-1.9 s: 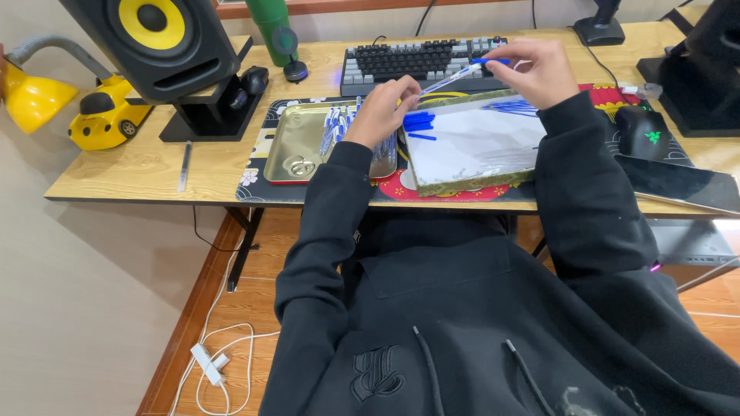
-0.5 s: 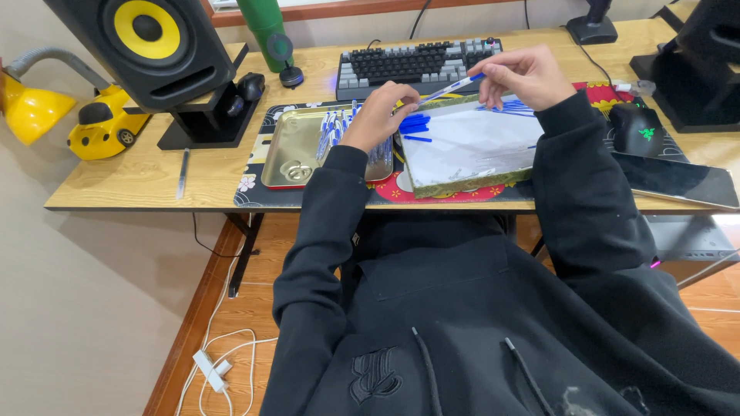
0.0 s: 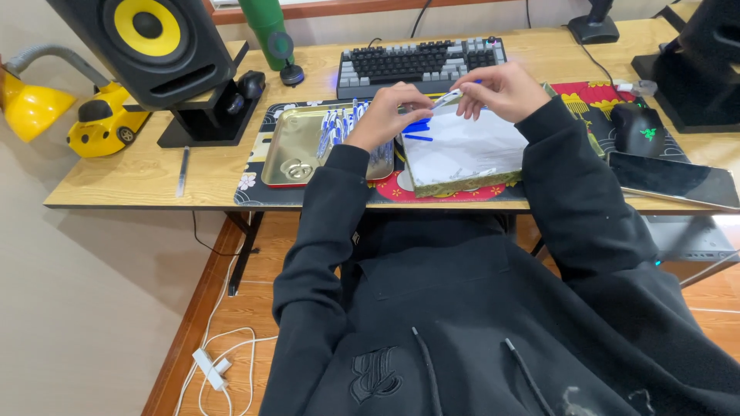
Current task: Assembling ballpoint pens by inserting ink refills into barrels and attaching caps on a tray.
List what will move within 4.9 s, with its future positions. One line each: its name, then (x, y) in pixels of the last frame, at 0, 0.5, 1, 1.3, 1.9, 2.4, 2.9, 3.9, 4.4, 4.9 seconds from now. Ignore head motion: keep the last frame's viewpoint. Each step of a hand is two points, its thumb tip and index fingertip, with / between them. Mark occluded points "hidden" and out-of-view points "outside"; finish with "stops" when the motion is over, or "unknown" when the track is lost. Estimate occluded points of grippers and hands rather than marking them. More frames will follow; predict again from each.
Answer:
clear ballpoint pen with white clip: (431, 104) (428, 98) (432, 98) (435, 95) (378, 75) (363, 109) hidden hidden hidden hidden
clear pen barrel with white clip: hidden hidden hidden hidden hidden hidden (511, 153) (449, 114) (426, 112) (415, 60)
left hand: (432, 112)/(434, 109) (430, 103)/(431, 100) (432, 103)/(434, 99) (435, 103)/(441, 94) (380, 86)/(385, 76) (373, 110)/(361, 91) (377, 114)/(366, 97) (422, 115)/(423, 115) (429, 124)/(431, 120) (396, 76)/(402, 83)
right hand: (461, 88)/(452, 93) (461, 81)/(435, 88) (451, 86)/(439, 90) (441, 101)/(435, 93) (454, 88)/(448, 69) (472, 122)/(464, 123) (485, 155)/(481, 150) (459, 118)/(464, 112) (433, 122)/(432, 115) (445, 104)/(444, 90)

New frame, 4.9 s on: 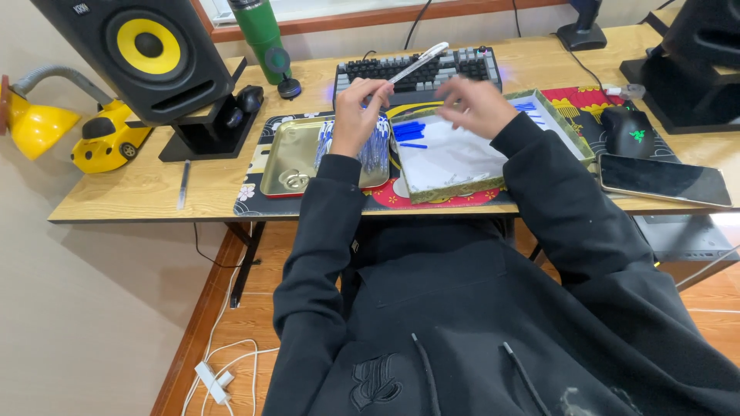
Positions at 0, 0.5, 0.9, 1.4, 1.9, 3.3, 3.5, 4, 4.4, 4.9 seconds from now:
clear pen barrel with white clip: (407, 70) (413, 80) (414, 81) (416, 82) (417, 82) (426, 100) (427, 100) (426, 82) (404, 50) (403, 49)
left hand: (390, 87)/(395, 93) (396, 92)/(399, 97) (396, 93)/(401, 96) (397, 94)/(401, 98) (397, 95)/(400, 98) (405, 109)/(408, 107) (406, 110)/(409, 107) (403, 95)/(410, 105) (381, 78)/(395, 73) (382, 77)/(394, 71)
right hand: (438, 111)/(437, 98) (420, 190)/(410, 187) (421, 190)/(418, 187) (424, 191)/(418, 189) (444, 123)/(442, 115) (470, 95)/(471, 88) (468, 90)/(466, 82) (483, 63)/(480, 61) (486, 98)/(485, 94) (506, 123)/(505, 122)

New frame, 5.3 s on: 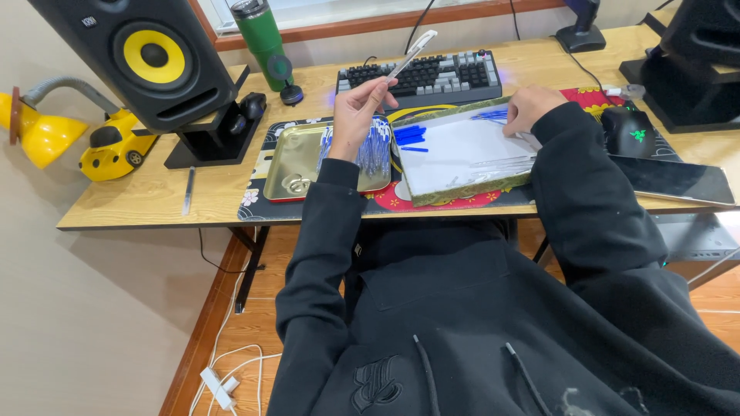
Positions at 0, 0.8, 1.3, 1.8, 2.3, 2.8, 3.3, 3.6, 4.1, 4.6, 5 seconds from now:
clear pen barrel with white clip: (407, 60) (417, 76) (422, 86) (429, 101) (417, 81) (406, 67) (400, 66) (409, 78) (427, 80) (431, 89) (421, 76)
blue ink refill: hidden (513, 58) (499, 68) (470, 91) hidden hidden hidden hidden hidden hidden hidden
blue pen plunger: (414, 149) (414, 149) (414, 149) (414, 149) (414, 149) (414, 149) (429, 136) (425, 99) (425, 108) (425, 109) (459, 65)
left hand: (384, 84)/(397, 81) (392, 93)/(401, 88) (399, 98)/(406, 95) (405, 110)/(412, 105) (405, 109)/(412, 113) (398, 98)/(407, 101) (397, 95)/(405, 96) (404, 102)/(411, 100) (408, 106)/(415, 104) (412, 112)/(415, 107) (402, 101)/(406, 96)
right hand: (501, 133)/(512, 129) (504, 51)/(502, 53) (495, 62)/(495, 63) (467, 89)/(466, 88) (433, 78)/(435, 36) (424, 153)/(420, 144) (429, 144)/(427, 136) (435, 108)/(438, 98) (433, 120)/(438, 109) (426, 119)/(425, 105) (466, 61)/(461, 60)

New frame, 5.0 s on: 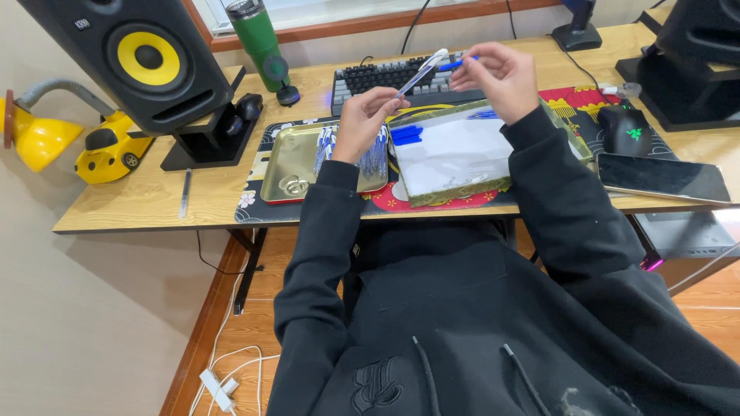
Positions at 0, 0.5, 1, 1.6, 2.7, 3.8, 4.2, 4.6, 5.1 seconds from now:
clear pen barrel with white clip: (417, 76) (421, 81) (419, 85) (420, 100) (426, 101) (372, 137) hidden hidden hidden
blue pen plunger: (456, 65) (467, 58) (464, 61) (452, 83) (456, 81) hidden hidden hidden hidden
clear pen barrel with white clip: hidden hidden hidden hidden hidden hidden (508, 160) (508, 154) (429, 124)
left hand: (398, 101)/(403, 96) (401, 103)/(406, 99) (400, 105)/(404, 99) (404, 111)/(410, 104) (408, 118)/(416, 115) (380, 148)/(380, 136) (381, 135)/(384, 122) (381, 139)/(384, 131) (427, 137)/(432, 115)
right hand: (463, 61)/(458, 59) (477, 49)/(471, 50) (473, 56)/(469, 55) (455, 79)/(445, 79) (438, 98)/(428, 89) (471, 144)/(462, 132) (481, 163)/(475, 156) (482, 157)/(480, 153) (439, 127)/(439, 123)

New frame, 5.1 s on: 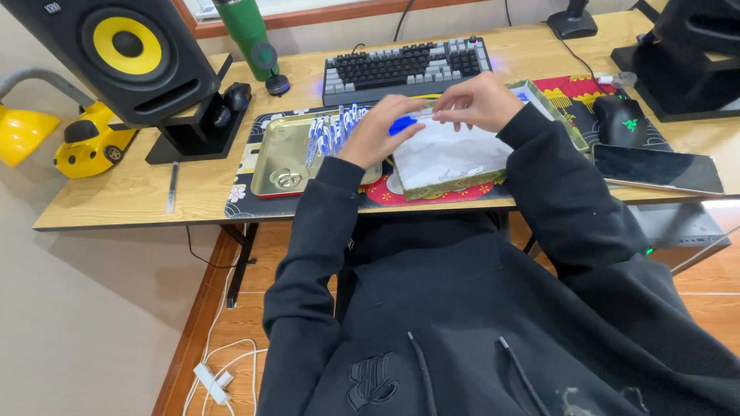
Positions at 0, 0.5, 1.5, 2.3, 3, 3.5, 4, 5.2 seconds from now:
clear pen barrel with white clip: (425, 114) (409, 88) (389, 67) (389, 69) (390, 70) (391, 70) (391, 70) (399, 76)
left hand: (424, 128)/(429, 105) (381, 102)/(387, 94) (368, 97)/(371, 87) (370, 99)/(371, 90) (370, 99)/(371, 91) (370, 98)/(372, 92) (371, 100)/(372, 93) (382, 104)/(383, 93)
right hand: (436, 118)/(436, 113) (437, 95)/(442, 64) (422, 194)/(411, 196) (433, 186)/(422, 192) (436, 187)/(429, 182) (436, 159)/(427, 157) (447, 166)/(441, 161) (451, 85)/(444, 88)

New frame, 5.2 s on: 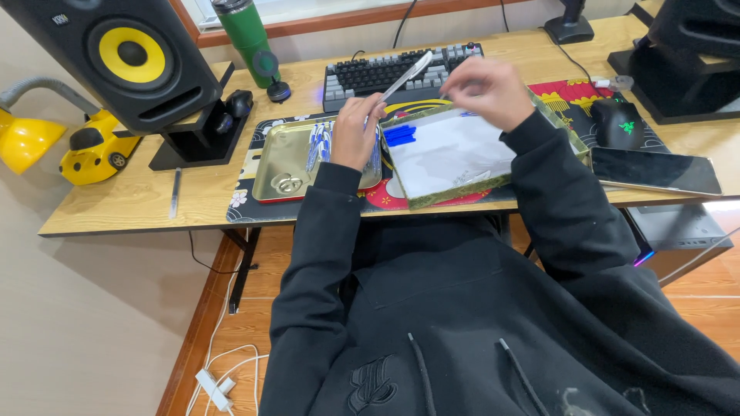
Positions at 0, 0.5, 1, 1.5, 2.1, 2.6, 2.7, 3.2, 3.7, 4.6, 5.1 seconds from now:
clear pen barrel with white clip: (400, 81) (417, 94) (420, 94) (420, 96) (421, 94) (425, 99) stops
blue ink refill: hidden hidden hidden hidden hidden hidden hidden (499, 112) (500, 61) (500, 61) (495, 67)
left hand: (383, 108)/(384, 98) (395, 114)/(399, 100) (396, 117)/(401, 104) (397, 119)/(405, 107) (402, 121)/(404, 124) stops
right hand: (451, 88)/(444, 92) (467, 63)/(463, 61) (461, 70)/(457, 68) (458, 75)/(447, 66) (482, 120)/(482, 107) (502, 122)/(498, 118) (502, 122)/(499, 116) (492, 125)/(502, 116) (496, 58)/(487, 59) (495, 55)/(485, 60) (490, 64)/(479, 68)

